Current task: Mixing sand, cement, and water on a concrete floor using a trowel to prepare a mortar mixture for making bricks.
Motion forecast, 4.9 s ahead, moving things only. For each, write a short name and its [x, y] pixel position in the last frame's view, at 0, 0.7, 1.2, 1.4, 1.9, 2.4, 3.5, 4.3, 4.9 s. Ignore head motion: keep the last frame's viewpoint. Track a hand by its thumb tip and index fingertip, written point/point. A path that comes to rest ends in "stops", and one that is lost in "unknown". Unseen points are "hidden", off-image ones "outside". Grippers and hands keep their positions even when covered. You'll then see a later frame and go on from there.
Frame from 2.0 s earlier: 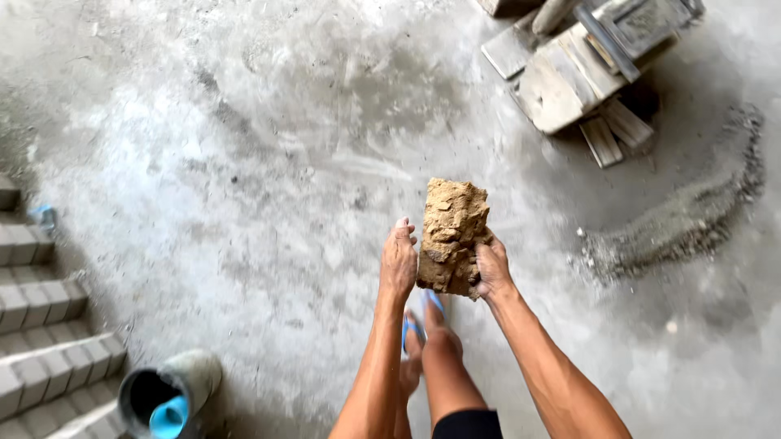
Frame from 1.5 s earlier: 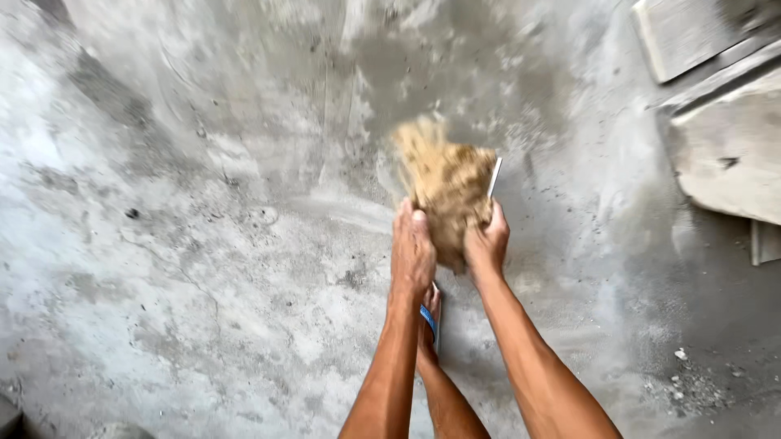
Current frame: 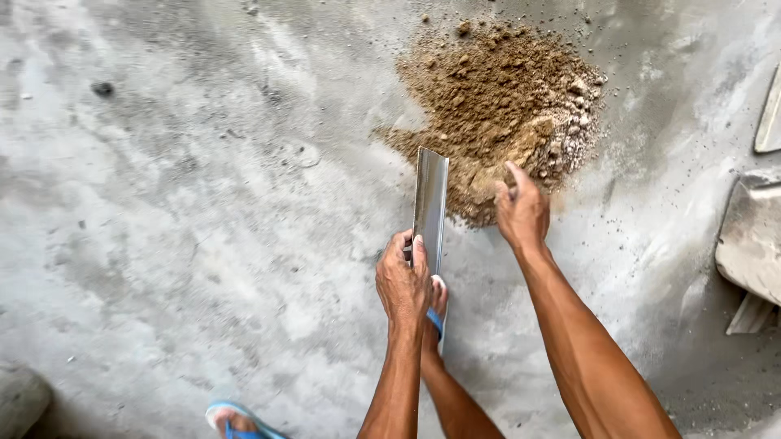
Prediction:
flat rectangular metal trowel: [431, 212] [350, 263] outside outside outside outside outside [414, 256] [409, 256]
blue plastic water dipper: outside outside outside outside outside outside outside [494, 218] [482, 226]
left hand: [416, 238]/[416, 234] [341, 301]/[344, 295] outside outside outside outside outside [392, 281]/[395, 280] [389, 279]/[389, 281]
right hand: [501, 185]/[507, 164] [477, 204]/[483, 203] outside outside outside outside outside [515, 234]/[518, 229] [504, 235]/[511, 236]

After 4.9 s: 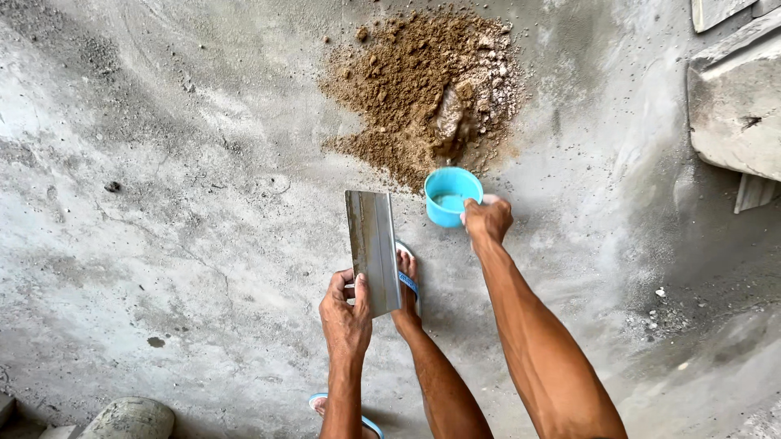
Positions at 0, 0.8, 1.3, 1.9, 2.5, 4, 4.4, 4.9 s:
flat rectangular metal trowel: [373, 252] [385, 255] [366, 273] outside outside [502, 171] [533, 65] [384, 92]
blue plastic water dipper: [453, 196] [466, 238] [470, 219] outside outside hidden hidden hidden
heap of brown sand mixture: [425, 94] [425, 94] [425, 94] [425, 94] [425, 94] [411, 98] [402, 80] [364, 127]
left hand: [360, 276]/[364, 277] [371, 279]/[375, 279] [354, 304]/[359, 300] outside outside [327, 121]/[340, 113] [310, 152]/[322, 144] [291, 162]/[305, 155]
right hand: [467, 202]/[476, 200] [484, 230]/[492, 235] [491, 221]/[492, 223] outside outside [507, 174]/[518, 160] [549, 60]/[553, 40] [410, 99]/[391, 89]

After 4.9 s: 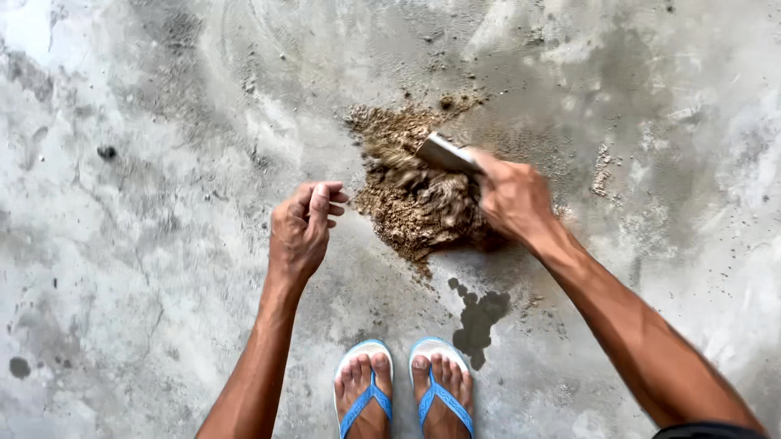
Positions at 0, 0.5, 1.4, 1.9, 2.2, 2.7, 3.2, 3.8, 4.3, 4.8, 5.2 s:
flat rectangular metal trowel: [458, 159] [466, 128] [450, 244] [632, 250] [545, 232] [585, 191] [441, 204] [301, 181] [400, 207] [415, 255] [522, 230]
heap of brown sand mixture: [421, 185] [425, 197] [460, 219] [475, 224] [462, 224] [444, 207] [408, 223] [411, 239] [450, 228] [482, 193] [464, 214]
left hand: [322, 185]/[341, 187] [309, 193]/[327, 195] [342, 180]/[359, 184] [362, 193]/[375, 193] [358, 185]/[374, 190] [349, 193]/[364, 199] [313, 195]/[333, 200] [287, 227]/[292, 211] [372, 244]/[368, 250] [319, 246]/[305, 218] [362, 240]/[356, 214]
right hand: [484, 176]/[466, 159] [499, 135]/[488, 136] [453, 239]/[473, 239] [654, 246]/[659, 260] [544, 235]/[554, 217] [601, 187]/[608, 183] [461, 217]/[447, 207] [484, 215]/[485, 177] [500, 212]/[505, 190] [428, 258]/[439, 272] [530, 242]/[544, 269]

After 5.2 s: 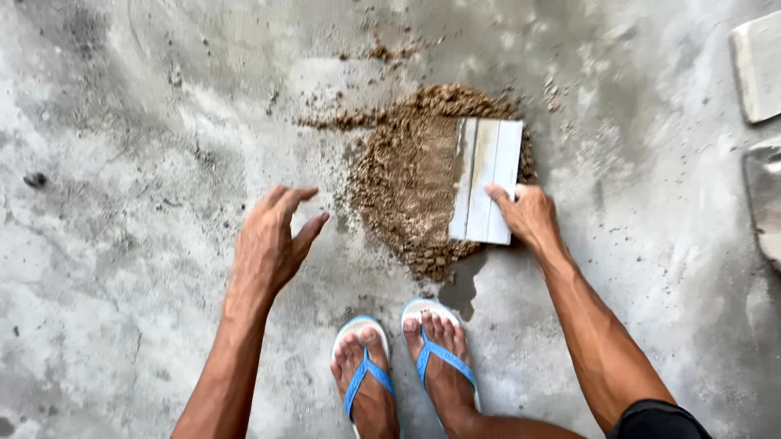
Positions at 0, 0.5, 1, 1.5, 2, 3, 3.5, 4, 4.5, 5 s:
flat rectangular metal trowel: [486, 180] [511, 178] [452, 143] [500, 196] [415, 177] [300, 142] [382, 207] [549, 229] [552, 18] [561, 112]
heap of brown sand mixture: [427, 177] [433, 178] [427, 201] [391, 193] [386, 154] [433, 131] [465, 102] [465, 102] [465, 102] [453, 171]
left hand: [325, 217]/[314, 193] [351, 190]/[351, 173] [296, 205]/[301, 192] [295, 181]/[304, 168] [258, 172]/[268, 160] [202, 191]/[217, 178] [301, 129]/[316, 123] [389, 129]/[405, 104] [383, 92]/[386, 72] [358, 129]/[370, 103]
right hand: [495, 191]/[513, 214] [507, 197]/[515, 207] [495, 159]/[478, 151] [496, 222]/[504, 221] [425, 195]/[446, 200] [332, 166]/[302, 143] [454, 176]/[447, 167] [539, 232]/[536, 246] [566, 52]/[559, 35] [567, 153]/[563, 126]

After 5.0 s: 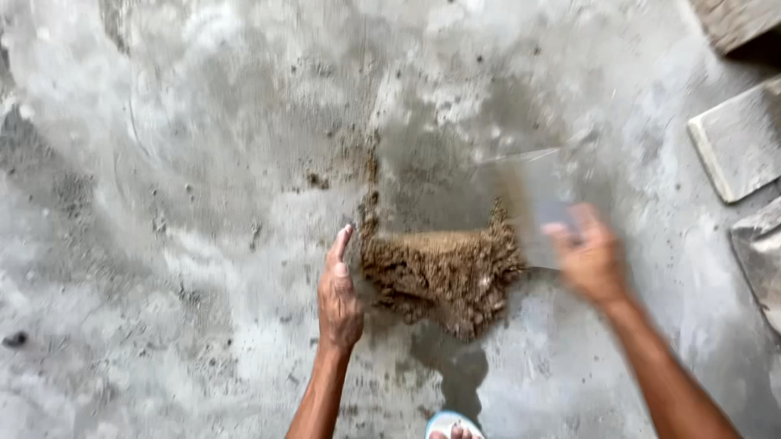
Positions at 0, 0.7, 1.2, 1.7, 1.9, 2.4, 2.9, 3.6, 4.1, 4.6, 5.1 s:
flat rectangular metal trowel: [537, 210] [419, 258] [373, 349] [513, 283] [518, 310] [439, 192] [480, 335] [352, 298] [404, 251] [560, 264] [458, 190]
heap of brown sand mixture: [439, 274] [401, 265] [396, 267] [403, 273] [415, 272] [404, 275] [391, 306] [370, 268] [379, 253] [401, 271] [401, 271]
left hand: [335, 268]/[347, 231] [291, 310]/[303, 266] [251, 322]/[266, 271] [247, 327]/[261, 277] [263, 326]/[278, 279] [266, 327]/[285, 283] [253, 339]/[272, 290] [187, 367]/[216, 302] [240, 324]/[260, 277] [267, 316]/[289, 271] [254, 329]/[283, 283]
right hand: [549, 250]/[541, 223] [447, 292]/[439, 262] [409, 353]/[408, 339] [524, 291]/[528, 293] [513, 329]/[523, 327] [470, 223]/[466, 201] [466, 355]/[482, 345] [391, 330]/[376, 316] [412, 261]/[434, 285] [552, 283]/[560, 305] [472, 223]/[474, 207]

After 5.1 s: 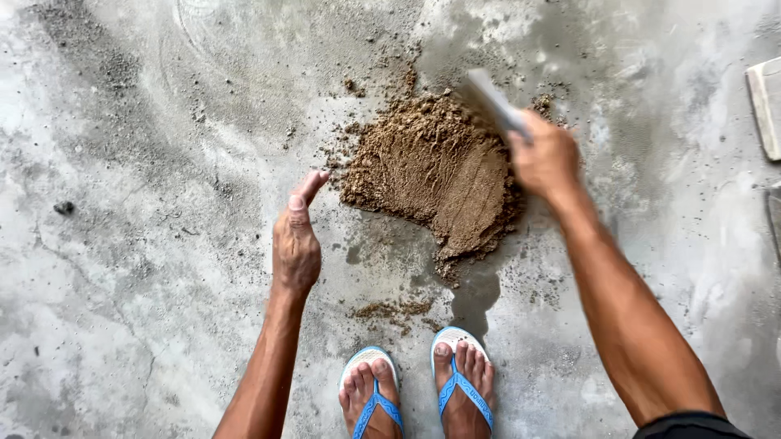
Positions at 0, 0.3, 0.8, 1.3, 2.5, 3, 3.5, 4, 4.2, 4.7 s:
flat rectangular metal trowel: [498, 106] [428, 199] [477, 228] [572, 187] hidden hidden hidden outside outside outside
heap of brown sand mixture: [433, 173] [427, 154] [427, 172] [432, 169] hidden hidden hidden hidden hidden hidden
left hand: [291, 200]/[319, 171] [286, 205]/[312, 173] [292, 204]/[322, 172] [347, 179]/[373, 162] unknown
right hand: [508, 141]/[512, 127] [429, 223]/[413, 211] [523, 247]/[513, 230] [594, 214]/[608, 172] unknown

